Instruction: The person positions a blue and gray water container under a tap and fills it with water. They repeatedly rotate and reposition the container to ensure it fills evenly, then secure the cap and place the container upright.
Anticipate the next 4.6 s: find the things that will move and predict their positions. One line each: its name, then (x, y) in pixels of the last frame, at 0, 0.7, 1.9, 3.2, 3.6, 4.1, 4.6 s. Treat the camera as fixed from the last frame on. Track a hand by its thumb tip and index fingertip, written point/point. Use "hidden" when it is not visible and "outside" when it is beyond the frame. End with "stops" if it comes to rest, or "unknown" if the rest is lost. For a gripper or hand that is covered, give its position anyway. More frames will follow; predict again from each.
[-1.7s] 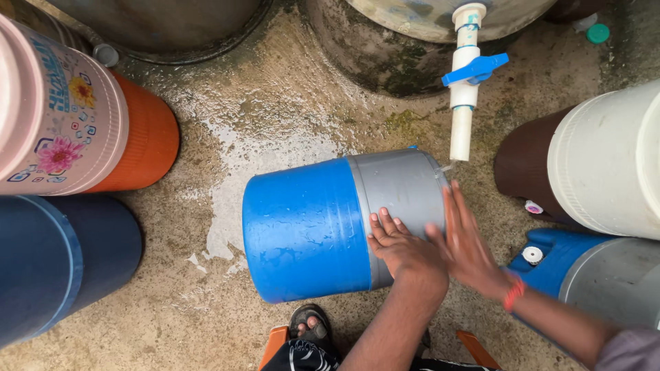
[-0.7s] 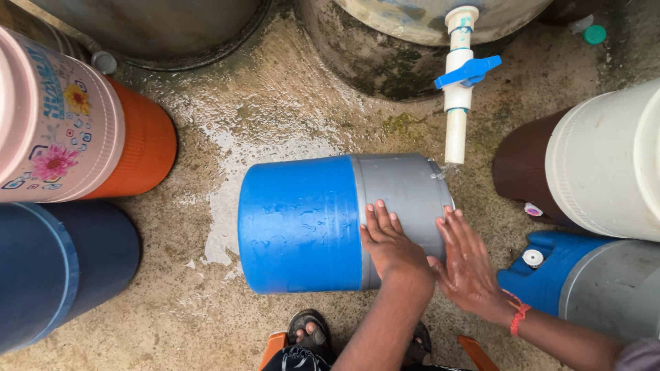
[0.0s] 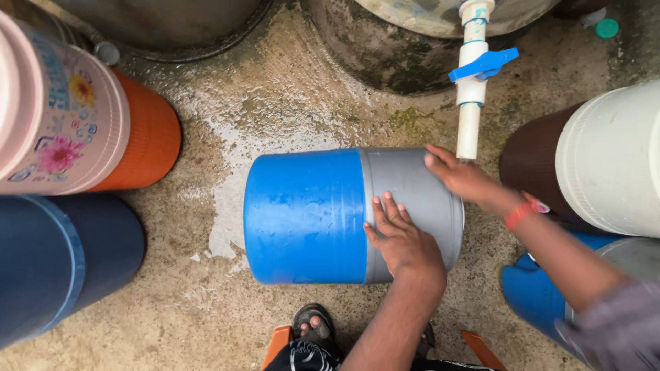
blue and gray water jug: (353, 216) (354, 208) (334, 180) (332, 167) stops
left hand: (418, 243)/(396, 202) (439, 240)/(439, 207) (385, 230)/(381, 182) (393, 233)/(391, 193) (399, 248)/(394, 209) (406, 256)/(397, 215) (407, 252)/(397, 212)
right hand: (427, 160)/(430, 148) (443, 258)/(435, 220) (451, 230)/(442, 184) (442, 230)/(415, 184) (444, 219)/(416, 171) (441, 222)/(416, 176) (462, 217)/(447, 167)

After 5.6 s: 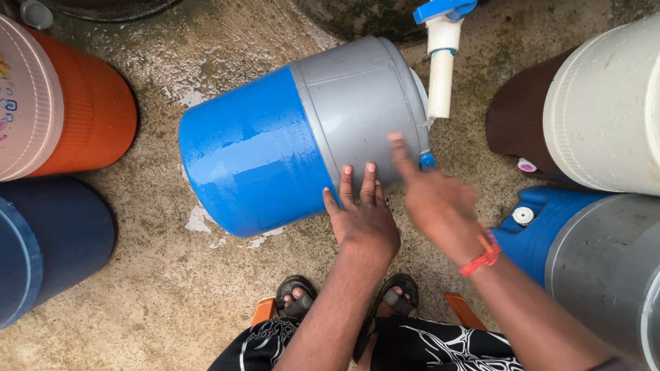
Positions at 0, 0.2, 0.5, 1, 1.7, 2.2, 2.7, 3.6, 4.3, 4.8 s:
blue and gray water jug: (303, 137) (304, 140) (306, 142) (297, 121) (326, 98) (336, 96) (341, 81) (330, 101) (338, 125) (339, 126)
left hand: (388, 227)/(374, 182) (388, 233)/(375, 189) (394, 230)/(376, 191) (378, 188)/(339, 147) (384, 202)/(355, 161) (348, 124)/(341, 119) (324, 144)/(294, 133) (284, 135)/(267, 147) (381, 207)/(380, 151) (391, 213)/(379, 161)
right hand: (421, 188)/(404, 130) (415, 187)/(387, 135) (438, 164)/(452, 122) (408, 160)/(428, 150) (460, 145)/(464, 107) (494, 132)/(500, 112) (419, 144)/(442, 122) (434, 151)/(434, 121) (384, 166)/(382, 129) (434, 140)/(451, 103)

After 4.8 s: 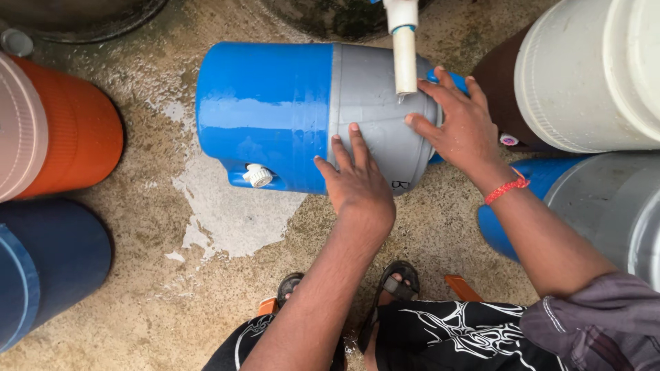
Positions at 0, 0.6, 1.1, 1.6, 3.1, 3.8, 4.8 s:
blue and gray water jug: (318, 117) (320, 119) (323, 113) (320, 120) (321, 140) (312, 87) (306, 93)
left hand: (377, 197)/(361, 148) (384, 207)/(365, 161) (388, 197)/(367, 145) (391, 217)/(376, 158) (384, 149)/(368, 148) (378, 163)/(350, 117) (306, 128)/(272, 140)
right hand: (412, 121)/(424, 85) (418, 126)/(426, 96) (423, 92)/(431, 82) (379, 140)/(404, 95) (376, 170)/(405, 115) (410, 166)/(428, 135) (393, 155)/(428, 110)

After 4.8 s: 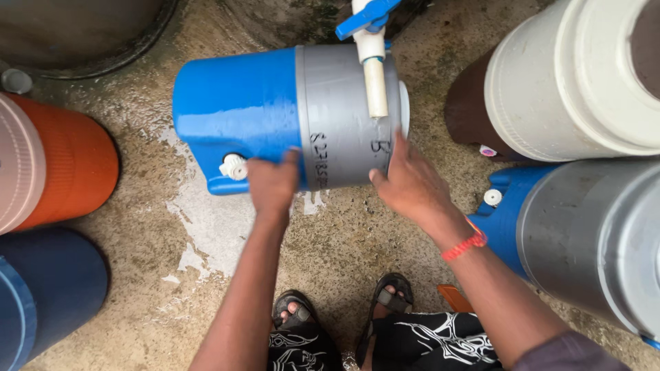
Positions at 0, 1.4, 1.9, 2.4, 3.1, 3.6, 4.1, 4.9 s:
blue and gray water jug: (290, 118) (309, 143) (308, 144) (312, 152) (310, 141) (308, 141) (317, 146) (391, 131)
left hand: (292, 151)/(261, 162) (314, 158)/(271, 148) (316, 164)/(274, 158) (321, 181)/(273, 167) (314, 158)/(266, 142) (304, 162)/(253, 144) (245, 148)/(247, 163) (333, 146)/(327, 142)
right hand: (375, 173)/(405, 128) (338, 215)/(321, 180) (326, 197)/(327, 153) (320, 190)/(323, 149) (349, 159)/(350, 117) (362, 150)/(404, 94) (387, 158)/(423, 117) (473, 133)/(511, 104)

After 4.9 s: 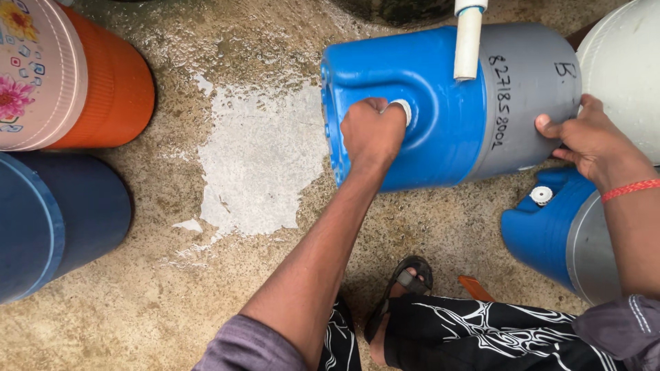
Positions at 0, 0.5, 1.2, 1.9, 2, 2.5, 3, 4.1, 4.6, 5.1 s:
blue and gray water jug: (450, 106) (438, 91) (431, 90) (428, 90) (427, 86) (419, 85) (411, 102) (413, 150) (413, 153) (399, 154)
left hand: (394, 109)/(384, 106) (388, 123)/(359, 72) (383, 121)/(362, 72) (384, 105)/(367, 71) (413, 93)/(386, 56) (425, 103)/(415, 56) (391, 137)/(376, 102) (365, 141)/(356, 154) (366, 153)/(358, 164) (353, 143)/(340, 161)
right hand: (536, 123)/(582, 97) (509, 112)/(536, 83) (481, 55)/(509, 22) (500, 66)/(514, 36) (498, 62)/(515, 31) (493, 63)/(509, 38) (476, 105)/(503, 66) (495, 120)/(524, 123) (515, 122)/(520, 136) (502, 117)/(483, 138)

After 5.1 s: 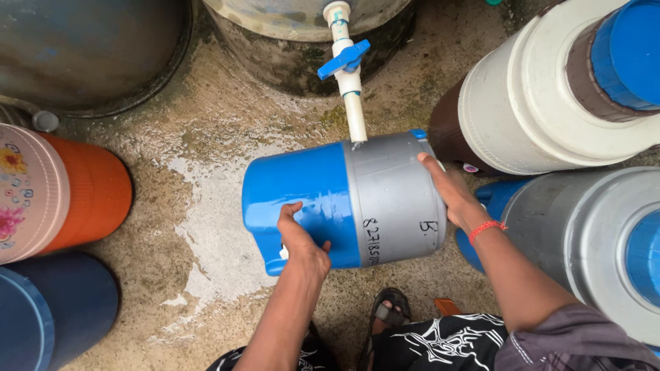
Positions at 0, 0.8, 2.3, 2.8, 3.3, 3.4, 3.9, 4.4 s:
blue and gray water jug: (345, 202) (327, 169) (334, 201) (332, 196) (331, 195) (331, 196) (330, 185) (326, 166)
left hand: (298, 203)/(297, 217) (299, 177)/(298, 174) (328, 177)/(316, 179) (327, 179)/(324, 178) (328, 177)/(319, 177) (328, 178)/(318, 178) (335, 183)/(306, 165) (348, 228)/(331, 190)
right hand: (422, 157)/(419, 173) (351, 200)/(365, 156) (355, 242)/(369, 209) (349, 242)/(363, 208) (344, 244)/(361, 210) (344, 244)/(360, 210) (339, 246)/(351, 211) (361, 239)/(361, 199)

